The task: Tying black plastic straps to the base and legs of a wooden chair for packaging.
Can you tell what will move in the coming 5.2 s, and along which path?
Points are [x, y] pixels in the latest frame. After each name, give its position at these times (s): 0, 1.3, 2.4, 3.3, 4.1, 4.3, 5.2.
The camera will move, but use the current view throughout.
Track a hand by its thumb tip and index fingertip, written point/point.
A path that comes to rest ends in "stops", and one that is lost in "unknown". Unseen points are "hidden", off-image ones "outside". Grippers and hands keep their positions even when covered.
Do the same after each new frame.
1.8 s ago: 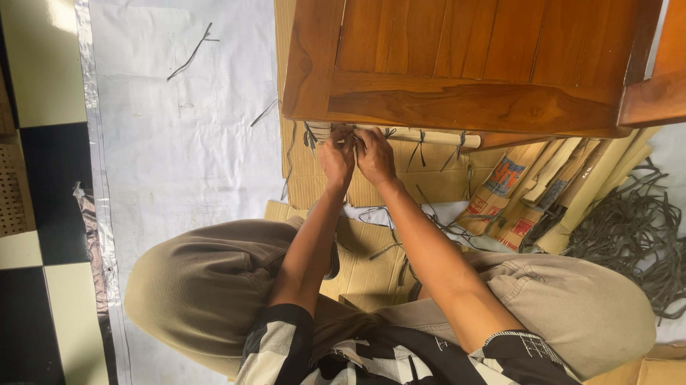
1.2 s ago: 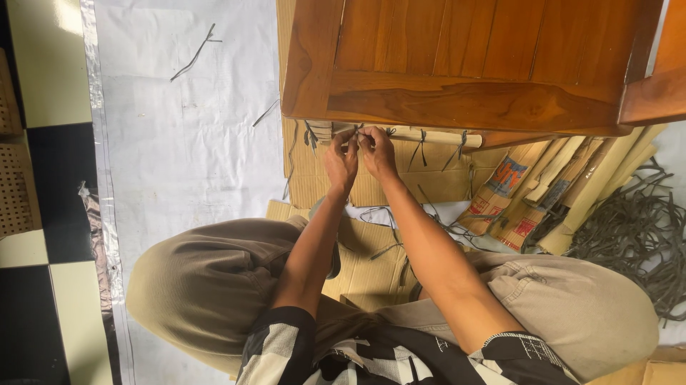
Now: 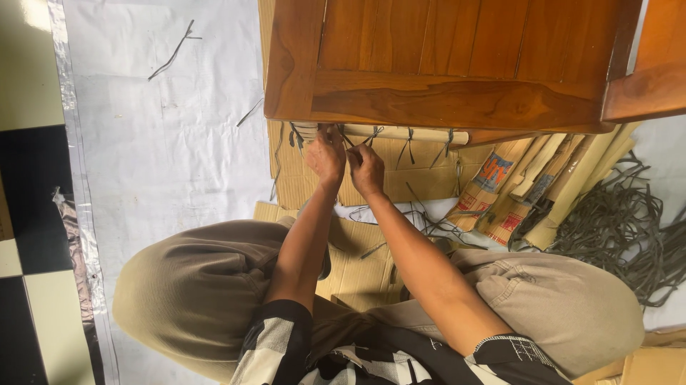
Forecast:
wooden chair: [456, 64] [456, 64] [456, 64] [456, 64] [462, 43] [466, 49] [473, 76]
large flat cardboard sheet: [391, 169] [386, 179] [402, 179] [402, 179] [402, 179] [402, 179] [370, 169]
black plastic strap: [345, 139] [369, 159] stops
left hand: [333, 126]/[331, 124] [368, 194]/[365, 182] [422, 219]/[423, 212] [498, 198]/[500, 173] [381, 152]/[350, 126] [362, 164]/[345, 142] [290, 211]/[286, 220]
right hand: [349, 153]/[352, 152] [404, 213]/[422, 192] [427, 245]/[427, 242] [595, 160]/[625, 132] [565, 142]/[586, 129] [562, 151]/[578, 138] [556, 162]/[572, 151]

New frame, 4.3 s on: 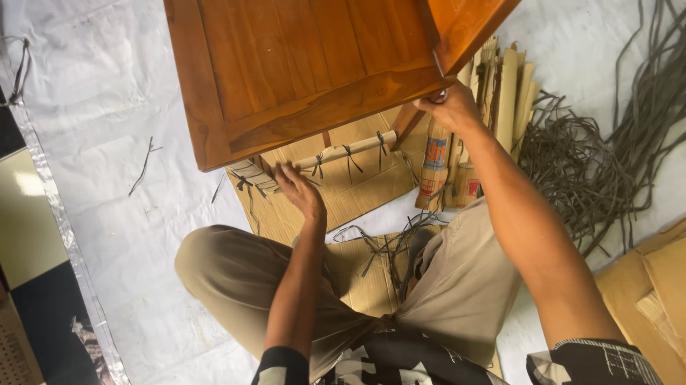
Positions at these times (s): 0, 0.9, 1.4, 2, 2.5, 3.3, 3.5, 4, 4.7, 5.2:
wooden chair: [322, 70] [329, 86] [330, 79] [336, 61] [329, 63] [295, 32] [287, 29] [300, 27] [283, 48] [283, 48]
large flat cardboard sheet: [338, 182] [324, 185] [322, 182] [324, 172] [309, 145] stops
cardboard strip with blue and red print: [436, 158] [436, 158] [436, 158] [436, 158] [436, 158] [436, 158] [436, 158] [436, 158] [383, 187] [369, 199]
left hand: [285, 169]/[276, 162] [271, 240]/[273, 251] [273, 236]/[272, 246] [273, 196]/[251, 221] [271, 139]/[228, 153] [212, 78]/[181, 72] [205, 75]/[177, 69] [194, 79]/[159, 69] [292, 146]/[276, 145] [348, 217]/[356, 204]
right hand: [415, 104]/[425, 92] [418, 113]/[429, 102] [415, 108]/[426, 97] [422, 104]/[432, 93] [418, 105]/[430, 96] [373, 97]/[386, 93] [366, 100]/[385, 83] [357, 136]/[377, 116] [378, 229]/[382, 210] [375, 224]/[377, 228]

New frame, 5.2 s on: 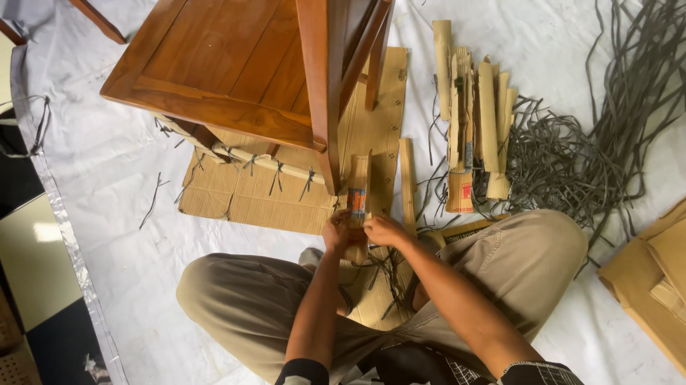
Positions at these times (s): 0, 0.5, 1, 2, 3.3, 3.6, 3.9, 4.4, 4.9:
cardboard strip with blue and red print: [358, 203] [343, 188] [323, 173] [322, 165] stops
black plastic strap: hidden hidden hidden hidden [369, 234] [365, 234] [371, 215] [365, 201] [357, 201]
left hand: [341, 223]/[347, 210] [320, 195]/[326, 175] [315, 165]/[307, 154] [335, 171]/[300, 150] [355, 224]/[350, 213] [358, 228]/[356, 218] [366, 213]/[366, 212] [347, 198]/[347, 198] [334, 182]/[333, 183]
right hand: [366, 226]/[370, 231] [366, 177]/[362, 177] [345, 154]/[345, 147] [342, 166]/[348, 154] [391, 249]/[389, 244] [388, 230]/[376, 224] [375, 219]/[375, 214] [382, 205]/[388, 207] [405, 217]/[408, 216]

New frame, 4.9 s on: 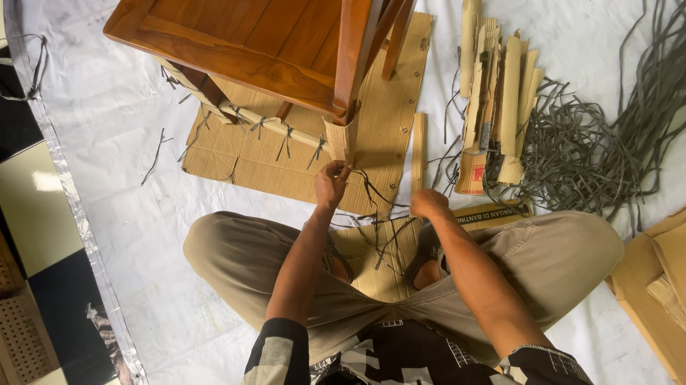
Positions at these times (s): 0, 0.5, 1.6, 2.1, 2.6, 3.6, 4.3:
black plastic strap: [370, 186] [360, 159] [357, 120] [351, 126] [345, 127] [341, 135] [339, 138]
left hand: [349, 164]/[347, 165] [352, 154]/[352, 152] [352, 136]/[328, 114] [341, 140]/[337, 110] [326, 113]/[332, 106] [332, 142]/[331, 140] [337, 143]/[338, 142]
right hand: [416, 208]/[418, 207] [369, 164]/[368, 165] [364, 116]/[362, 110] [338, 137]/[346, 107] [338, 140]/[343, 112] [342, 139]/[351, 122] [348, 135]/[359, 123]

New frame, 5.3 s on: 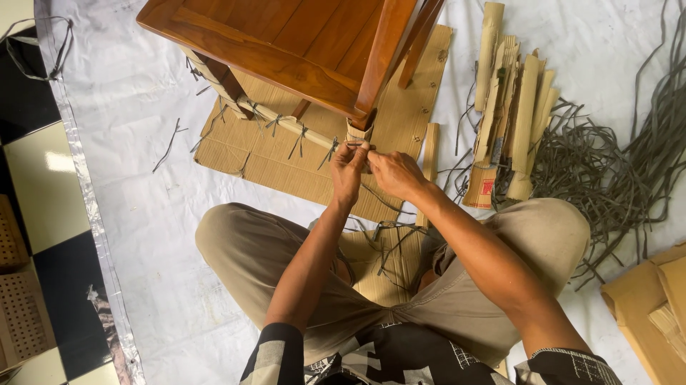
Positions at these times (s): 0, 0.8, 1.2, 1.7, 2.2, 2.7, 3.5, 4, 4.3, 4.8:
left hand: [364, 145]/[367, 147] [369, 150]/[367, 147] [368, 154]/[367, 149] [369, 155]/[366, 150] [361, 154]/[355, 145] [357, 146]/[357, 147] [354, 147]/[354, 150] [360, 147]/[358, 148] [329, 145]/[348, 140] [353, 141]/[356, 143]
right hand: [373, 161]/[378, 165] [360, 137]/[372, 114] [360, 131]/[375, 110] [362, 138]/[367, 138] [362, 140]/[369, 142] [362, 147]/[368, 147] [364, 147]/[361, 147] [367, 148]/[365, 142] stops

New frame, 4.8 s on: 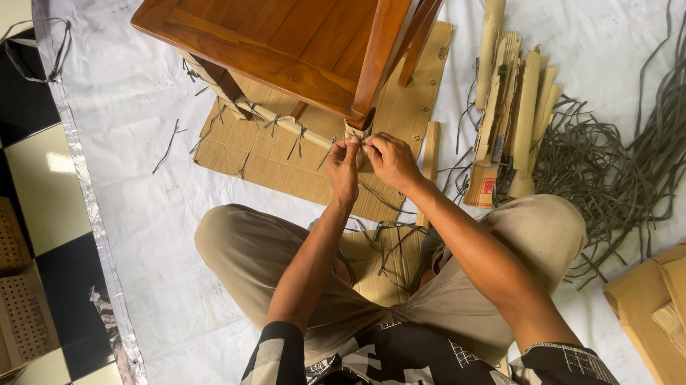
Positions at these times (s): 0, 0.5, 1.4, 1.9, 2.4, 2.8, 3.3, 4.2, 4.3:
left hand: [353, 141]/[355, 143] [353, 143]/[355, 146] [364, 151]/[358, 141] [365, 150]/[357, 150] [349, 141]/[352, 147] [338, 137]/[340, 143] [347, 147]/[348, 148] [337, 132]/[343, 137] [337, 131]/[341, 136]
right hand: [366, 146]/[368, 143] [364, 145]/[373, 140] [369, 147]/[367, 143] [370, 145]/[369, 138] [376, 135]/[376, 131] [369, 143]/[370, 142] [376, 133]/[377, 132] [376, 143]/[371, 138] [377, 142]/[372, 137]

